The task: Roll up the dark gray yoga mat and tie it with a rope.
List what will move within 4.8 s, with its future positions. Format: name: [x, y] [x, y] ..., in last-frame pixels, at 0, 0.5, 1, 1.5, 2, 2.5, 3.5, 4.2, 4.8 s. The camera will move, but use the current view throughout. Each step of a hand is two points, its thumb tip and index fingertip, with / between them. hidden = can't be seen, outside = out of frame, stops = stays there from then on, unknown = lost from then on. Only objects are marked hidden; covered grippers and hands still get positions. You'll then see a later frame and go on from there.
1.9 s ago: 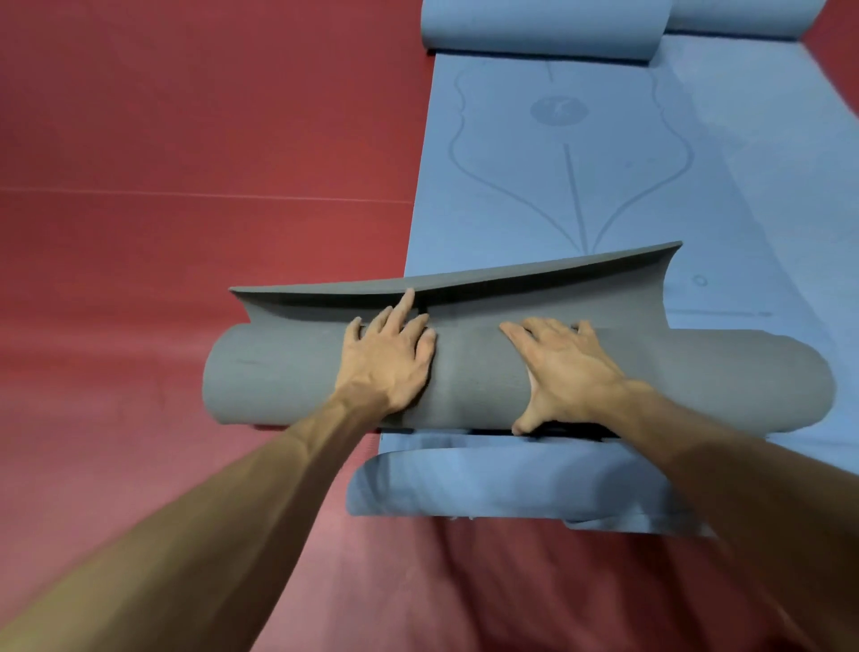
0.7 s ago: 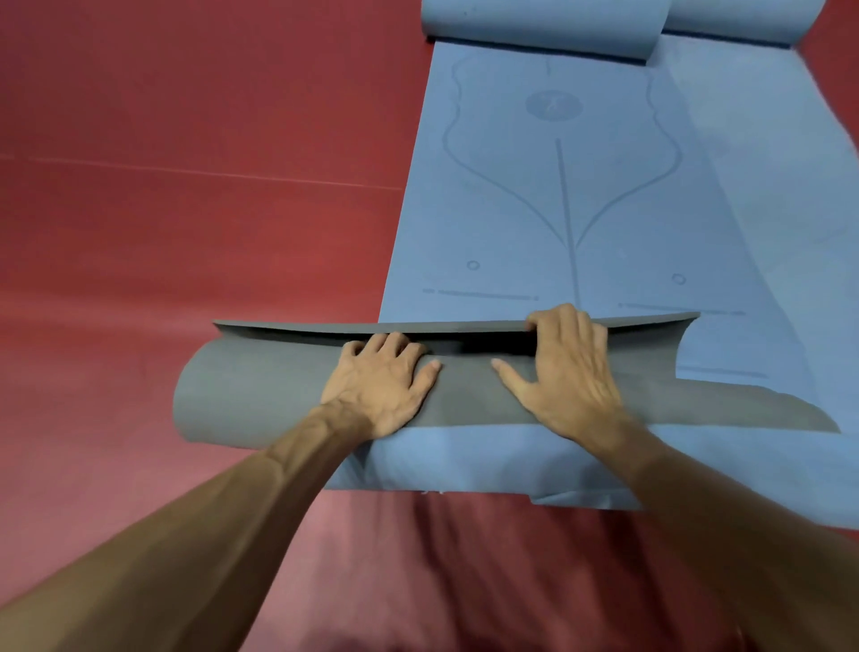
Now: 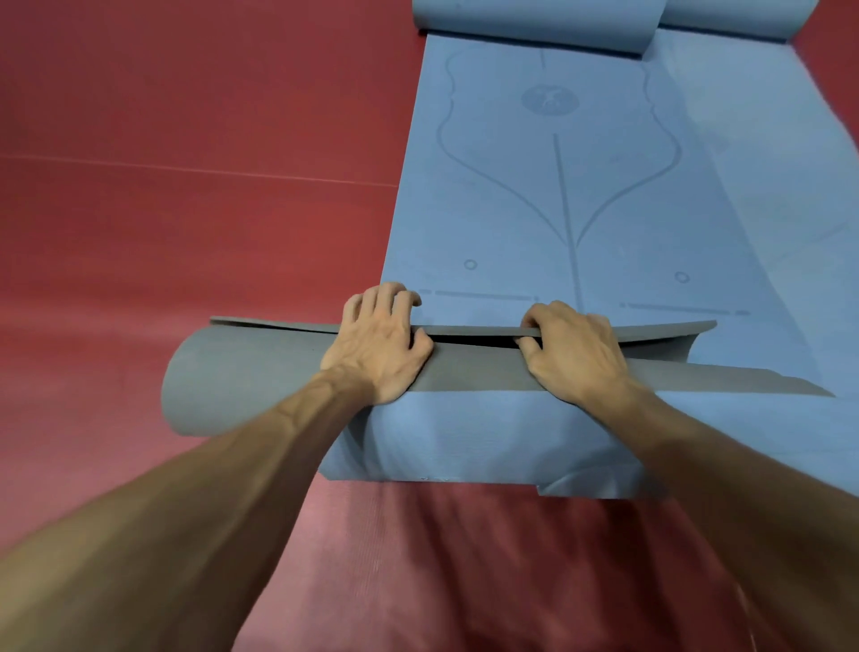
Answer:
dark gray yoga mat: [481, 370] [488, 387] [472, 381] [476, 414] [475, 432] [432, 364] hidden outside outside
left hand: [420, 328]/[414, 306] [432, 307]/[408, 344] [431, 305]/[415, 339] [467, 434]/[433, 363] [440, 501]/[451, 374] [498, 464]/[493, 317] unknown
right hand: [527, 327]/[527, 327] [493, 374]/[518, 339] [480, 383]/[523, 342] [484, 474]/[516, 360] [508, 474]/[515, 380] [691, 429]/[723, 321] unknown

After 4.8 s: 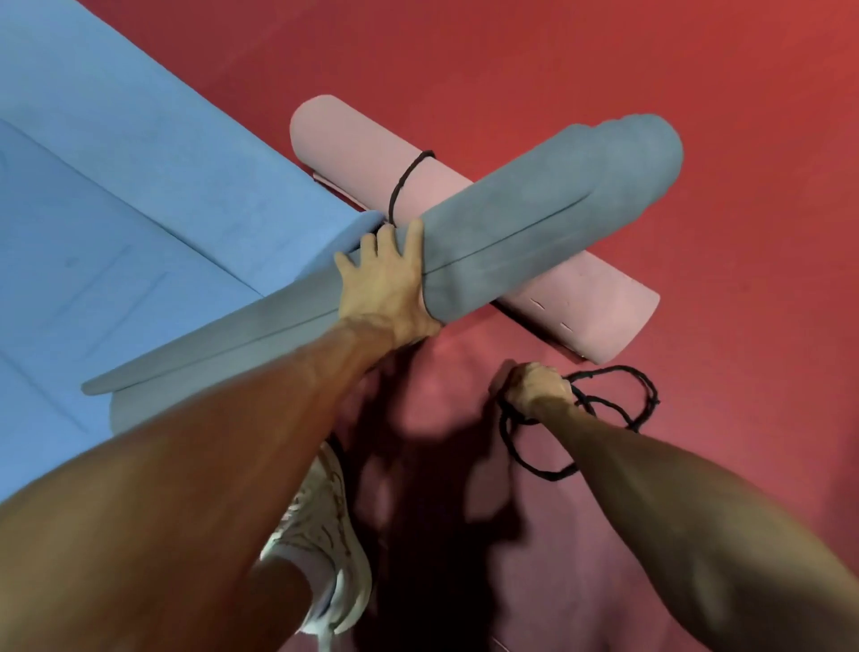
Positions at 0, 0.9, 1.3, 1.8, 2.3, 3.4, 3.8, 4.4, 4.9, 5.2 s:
dark gray yoga mat: [423, 266] hidden hidden outside hidden hidden hidden hidden hidden hidden

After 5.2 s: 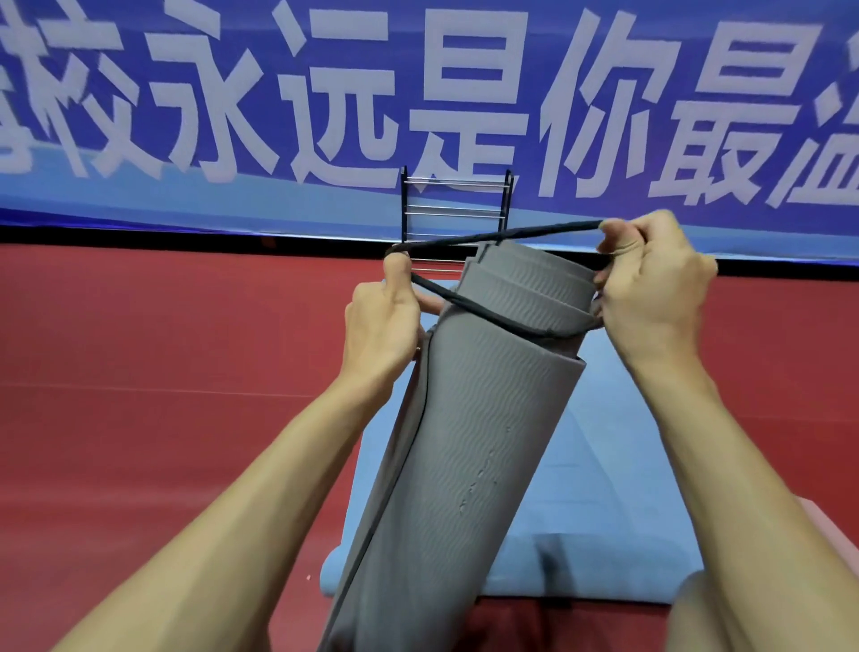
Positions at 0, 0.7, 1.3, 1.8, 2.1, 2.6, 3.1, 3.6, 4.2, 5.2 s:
dark gray yoga mat: [456, 457] [469, 461] [476, 473] [431, 461] [409, 460] [422, 466] [447, 468] [429, 473] [410, 482] [415, 480]
black rope loop: [499, 316] [509, 334] [531, 358] [476, 337] [444, 365] [445, 379] [471, 407] [453, 415] [427, 416] [435, 443]
left hand: [387, 251]/[454, 309] [408, 317]/[451, 325] [448, 365]/[477, 328] [422, 361]/[440, 323] [388, 370]/[415, 324] [369, 364]/[392, 302] [383, 362]/[424, 333] [383, 359]/[415, 353] [369, 389]/[402, 362] [423, 437]/[420, 378]
right hand: [617, 217]/[605, 242] [608, 319]/[604, 327] [596, 375]/[565, 329] [531, 315]/[536, 338] [503, 312]/[514, 367] [522, 337]/[508, 323] [537, 379]/[506, 346] [521, 414]/[486, 342] [510, 416]/[467, 378] [449, 441]/[457, 380]

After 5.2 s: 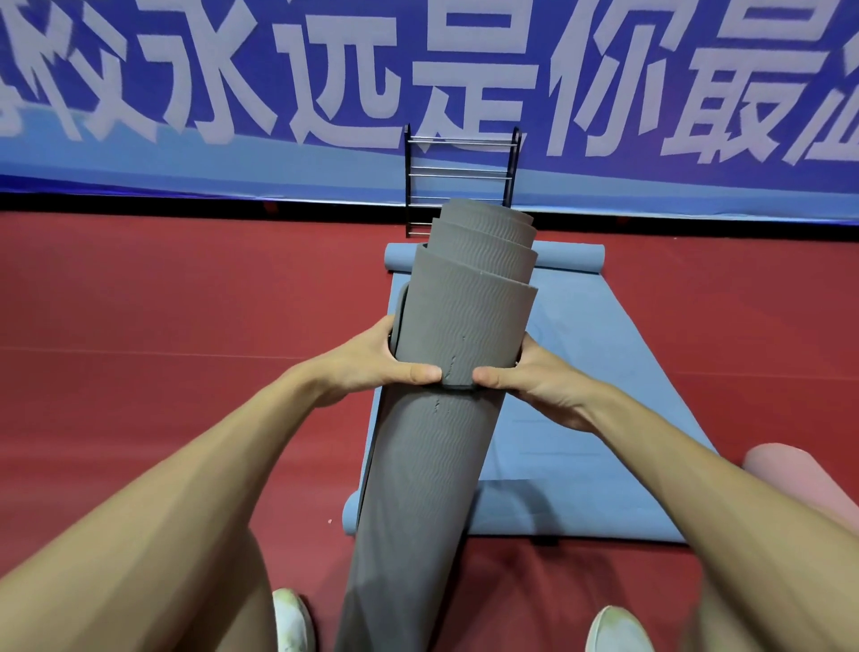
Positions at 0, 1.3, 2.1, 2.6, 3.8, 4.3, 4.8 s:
dark gray yoga mat: [436, 423] [545, 425] [586, 430] [576, 463] [544, 460] [560, 441] [566, 472]
black rope loop: [456, 389] [585, 423] [585, 423] [585, 423] [554, 485] [566, 477] [569, 526]
left hand: [444, 383]/[439, 330] [549, 410]/[507, 290] [556, 240]/[586, 259] [564, 236]/[552, 273] [464, 387]/[490, 378] [492, 395]/[514, 400] [493, 441]/[499, 455]
right hand: [469, 387]/[473, 333] [650, 276]/[603, 243] [659, 261]/[635, 239] [619, 226]/[609, 276] [617, 359]/[582, 381] [609, 410]/[608, 410] [625, 480]/[629, 481]

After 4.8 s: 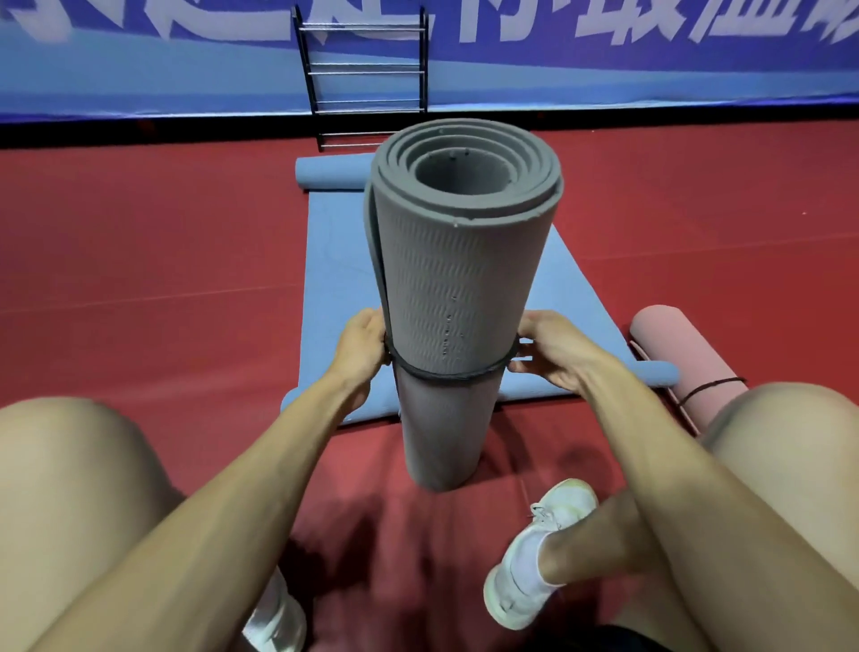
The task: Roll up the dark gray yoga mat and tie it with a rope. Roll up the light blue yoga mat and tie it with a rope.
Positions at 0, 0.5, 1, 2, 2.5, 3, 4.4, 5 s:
dark gray yoga mat: [454, 336] [465, 332] [467, 310] [685, 277] [692, 460] [695, 464] [580, 352] [580, 352]
black rope loop: [451, 375] [458, 383] [470, 350] [724, 175] [684, 370] [676, 372] [569, 357] [569, 357]
light blue yoga mat with line markings: [354, 276] [354, 276] [354, 276] [354, 276] [354, 276] [354, 276] [394, 275] [397, 290]
left hand: [389, 321]/[395, 331] [394, 358]/[395, 338] [488, 374]/[438, 301] [704, 231]/[683, 235] [672, 371]/[674, 369] [645, 366]/[646, 364] [389, 393]/[403, 388] [404, 415]/[410, 399]
right hand: [504, 336]/[503, 333] [514, 343]/[504, 340] [517, 313]/[494, 324] [691, 317]/[765, 260] [689, 455]/[737, 424] [687, 411]/[714, 388] [431, 392]/[436, 379] [439, 411]/[444, 394]

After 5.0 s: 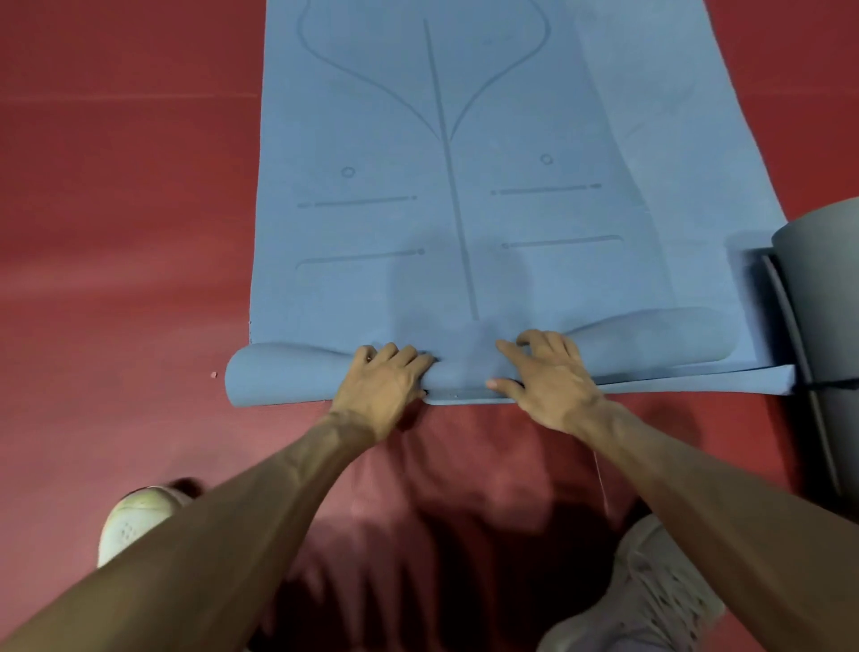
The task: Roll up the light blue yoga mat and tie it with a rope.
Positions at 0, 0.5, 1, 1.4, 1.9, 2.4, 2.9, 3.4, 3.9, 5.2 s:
light blue yoga mat with line markings: [443, 134] [392, 144] [393, 192] [394, 188] [393, 196] [395, 200] [394, 203] [393, 199] [396, 188] [392, 176]
left hand: [428, 375]/[439, 345] [303, 402]/[342, 361] [383, 403]/[378, 372] [366, 428]/[380, 398] [375, 451]/[381, 446] [378, 418]/[372, 410] [367, 424]/[375, 419] [360, 421]/[380, 404] [369, 383]/[382, 376] [349, 351]/[360, 351]
right hand: [488, 373]/[496, 335] [424, 424]/[415, 387] [441, 421]/[441, 387] [436, 431]/[433, 401] [428, 446]/[436, 427] [433, 430]/[455, 405] [428, 427]/[451, 417] [452, 410]/[463, 419] [453, 399]/[441, 395] [439, 389]/[440, 359]

